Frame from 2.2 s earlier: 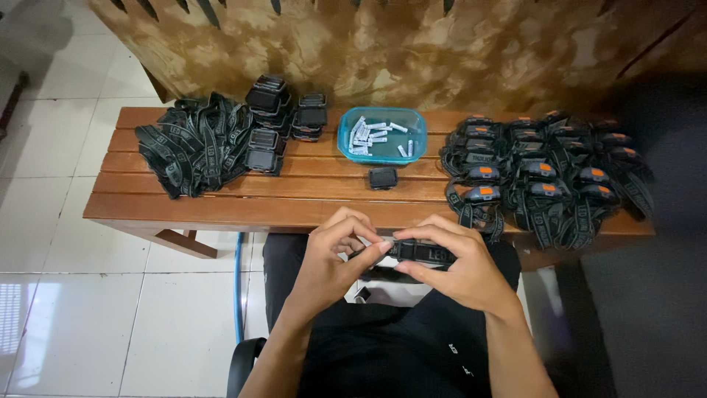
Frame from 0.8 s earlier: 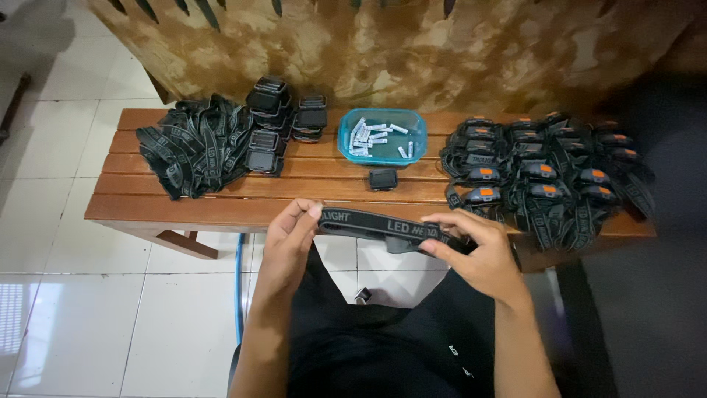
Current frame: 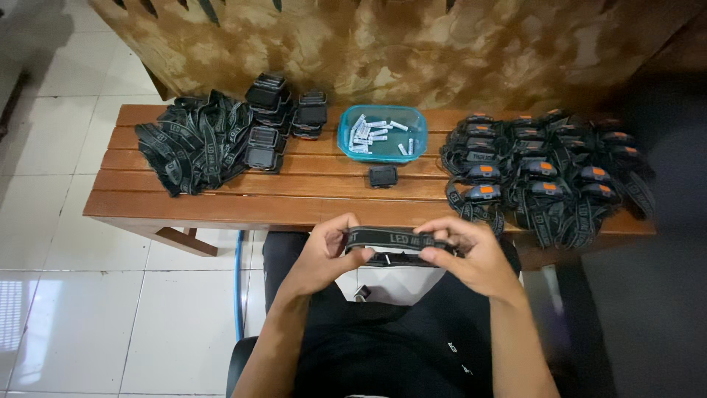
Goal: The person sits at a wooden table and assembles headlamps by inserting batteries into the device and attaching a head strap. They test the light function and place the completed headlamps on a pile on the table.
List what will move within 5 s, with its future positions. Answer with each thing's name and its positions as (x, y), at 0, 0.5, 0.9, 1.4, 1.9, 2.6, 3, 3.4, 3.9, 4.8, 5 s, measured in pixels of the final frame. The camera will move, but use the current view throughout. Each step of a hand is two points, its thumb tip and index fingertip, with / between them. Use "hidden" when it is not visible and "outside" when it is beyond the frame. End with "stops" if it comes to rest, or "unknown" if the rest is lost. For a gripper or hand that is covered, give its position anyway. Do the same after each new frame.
black head strap with grey lettering: (395, 241) (406, 259) (409, 260) (411, 256) (405, 243) (385, 244) (385, 231) (388, 200) stops
left hand: (377, 256)/(364, 251) (397, 278)/(397, 276) (402, 265)/(404, 250) (378, 248)/(388, 234) (379, 246)/(380, 229) (380, 235)/(379, 229) (377, 232)/(376, 221) (372, 194)/(374, 189) (384, 179)/(378, 175) (381, 186)/(374, 166) (381, 187)/(374, 165)
right hand: (419, 253)/(417, 231) (433, 238)/(426, 224) (423, 232)/(421, 219) (443, 241)/(429, 224) (442, 257)/(429, 225) (384, 269)/(388, 221) (406, 237)/(400, 217) (403, 194)/(403, 195) (396, 175)/(395, 173) (396, 184)/(394, 184) (397, 184)/(394, 183)

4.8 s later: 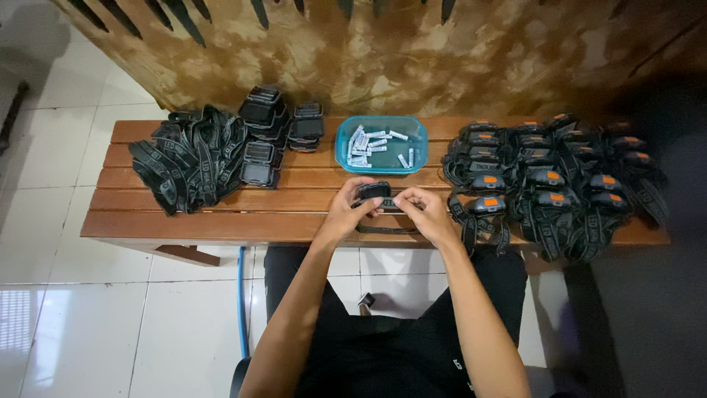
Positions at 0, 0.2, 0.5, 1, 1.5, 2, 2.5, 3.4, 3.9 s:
black headlamp with orange button: (373, 192) (374, 193) (375, 196) (376, 198) (387, 200) (408, 195) (409, 199) (406, 205) (404, 205)
left hand: (381, 201)/(373, 179) (381, 202)/(373, 179) (379, 195)/(379, 182) (376, 187)/(381, 187) (387, 202)/(391, 185) (380, 201)/(382, 199) (384, 202)/(387, 197) stops
right hand: (396, 199)/(394, 198) (397, 198)/(394, 198) (399, 195)/(396, 195) (400, 193)/(398, 192) (382, 209)/(384, 179) (406, 200)/(411, 181) (403, 206)/(398, 181) (397, 205)/(393, 192) (397, 197)/(390, 196)

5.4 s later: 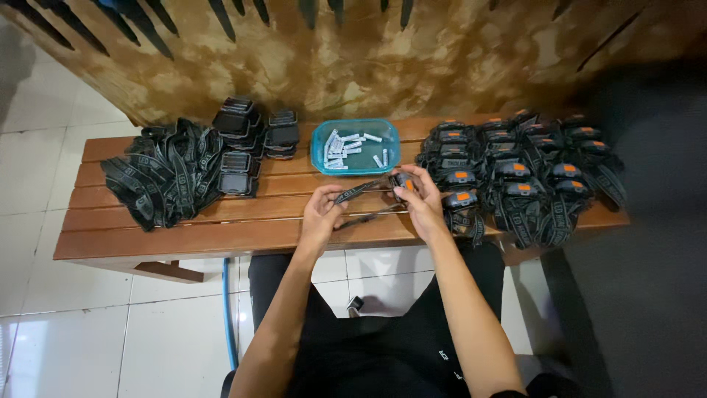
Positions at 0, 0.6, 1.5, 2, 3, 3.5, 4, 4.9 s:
black head strap with grey lettering: (367, 199) (369, 218) (372, 229) (369, 223) (377, 232) (425, 231) (583, 243) (643, 197)
black headlamp with orange button: (403, 184) (387, 193) (374, 199) (370, 198) (376, 201) (416, 208) (605, 215) (636, 167)
left hand: (347, 203)/(340, 187) (356, 203)/(346, 185) (371, 206)/(370, 188) (367, 204)/(365, 185) (367, 205)/(364, 194) (403, 220)/(409, 202) (573, 209)/(579, 189) (603, 189)/(591, 180)
right hand: (395, 189)/(404, 167) (378, 202)/(380, 177) (375, 200)/(371, 189) (375, 205)/(376, 190) (367, 216)/(374, 187) (404, 225)/(419, 189) (619, 190)/(613, 195) (653, 152)/(669, 161)

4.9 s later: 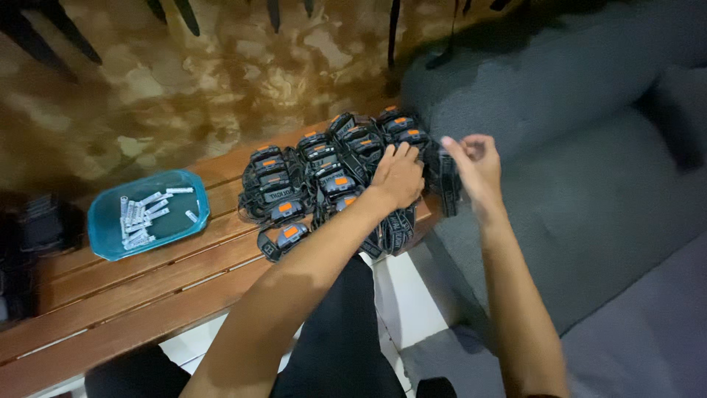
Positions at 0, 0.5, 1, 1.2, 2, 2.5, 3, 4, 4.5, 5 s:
black head strap with grey lettering: (447, 186) (432, 191) (429, 185) (431, 190) (425, 183) (409, 186) (403, 203) stops
black headlamp with orange button: (442, 153) (425, 150) stops
black headlamp with open battery cover: (50, 221) (50, 221) (50, 221) (50, 221) (50, 221) (50, 221) (50, 221) (50, 221) (25, 229) (205, 271)
left hand: (425, 180)/(415, 172) (426, 189)/(412, 172) (400, 200)/(402, 185) (310, 218)/(314, 215) (161, 279)/(173, 279) (167, 274)/(180, 276) (162, 275)/(169, 272) outside (14, 255)/outside (180, 315)/(155, 278)
right hand: (443, 139)/(464, 140) (416, 161)/(435, 143) (434, 158)/(448, 150) (434, 188)/(435, 182) (440, 182)/(437, 170) (413, 173)/(409, 166) (198, 266)/(193, 266) (214, 256)/(204, 255) (213, 258)/(203, 255) (192, 272)/(184, 264)

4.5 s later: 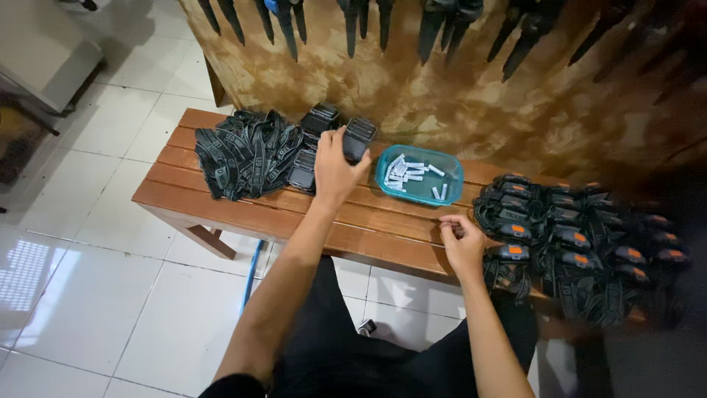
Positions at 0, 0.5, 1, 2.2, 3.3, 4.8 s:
black headlamp with open battery cover: (357, 139) (425, 233) (420, 227) (425, 224) (422, 224) (413, 221)
small white battery: (435, 192) (435, 192) (435, 192) (435, 192) (435, 192) (450, 230)
left hand: (366, 152)/(345, 128) (417, 251)/(426, 216) (404, 220)/(406, 206) (420, 246)/(413, 212) (422, 242)/(415, 219) (420, 240)/(418, 212)
right hand: (445, 228)/(440, 221) (432, 228)/(431, 219) (430, 227)/(432, 217) (439, 219)/(439, 229) (441, 181)/(441, 180) (446, 241)/(449, 218)

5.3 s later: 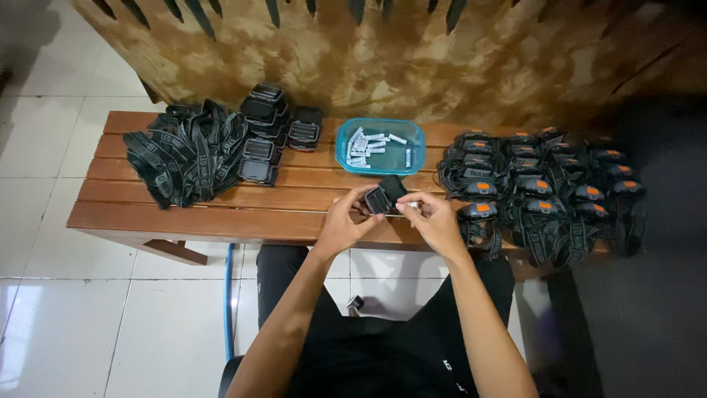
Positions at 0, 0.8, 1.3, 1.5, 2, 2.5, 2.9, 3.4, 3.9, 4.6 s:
black headlamp with open battery cover: (384, 196) (381, 196) (380, 196) (381, 195) (383, 196) (382, 195) (383, 195) (386, 205) (384, 213) (380, 213)
small white battery: (410, 205) (385, 198) (380, 197) (380, 195) (384, 196) (382, 197) (381, 198) (381, 207) hidden hidden
left hand: (382, 219)/(378, 186) (379, 221)/(380, 181) (378, 217)/(374, 176) (378, 217)/(374, 177) (378, 221)/(374, 182) (380, 220)/(377, 186) (380, 217)/(371, 187) (385, 222)/(377, 198) (381, 205)/(376, 209) (375, 212)/(377, 207)
right hand: (401, 209)/(400, 202) (387, 202)/(386, 197) (381, 200)/(376, 196) (381, 200)/(376, 195) (385, 200)/(383, 194) (385, 201)/(376, 193) (393, 208)/(393, 200) (388, 208)/(391, 212) (381, 215)/(385, 218) (380, 218)/(379, 210)

